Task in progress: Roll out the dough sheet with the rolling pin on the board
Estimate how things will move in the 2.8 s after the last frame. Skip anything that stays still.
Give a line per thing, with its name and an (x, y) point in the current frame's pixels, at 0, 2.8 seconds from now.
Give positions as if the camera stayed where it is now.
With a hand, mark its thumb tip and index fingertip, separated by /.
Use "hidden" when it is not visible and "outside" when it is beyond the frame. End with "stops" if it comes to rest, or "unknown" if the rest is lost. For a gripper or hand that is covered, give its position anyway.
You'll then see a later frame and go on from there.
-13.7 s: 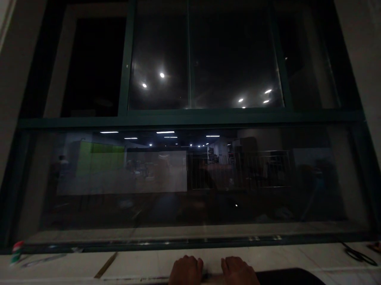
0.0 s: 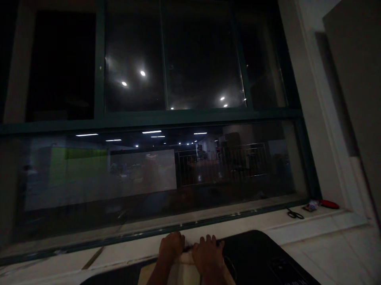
wooden rolling pin: (188, 258) (195, 260)
left hand: (181, 237)/(180, 239) (181, 244)/(182, 247)
right hand: (200, 245)/(200, 244) (214, 237)/(209, 238)

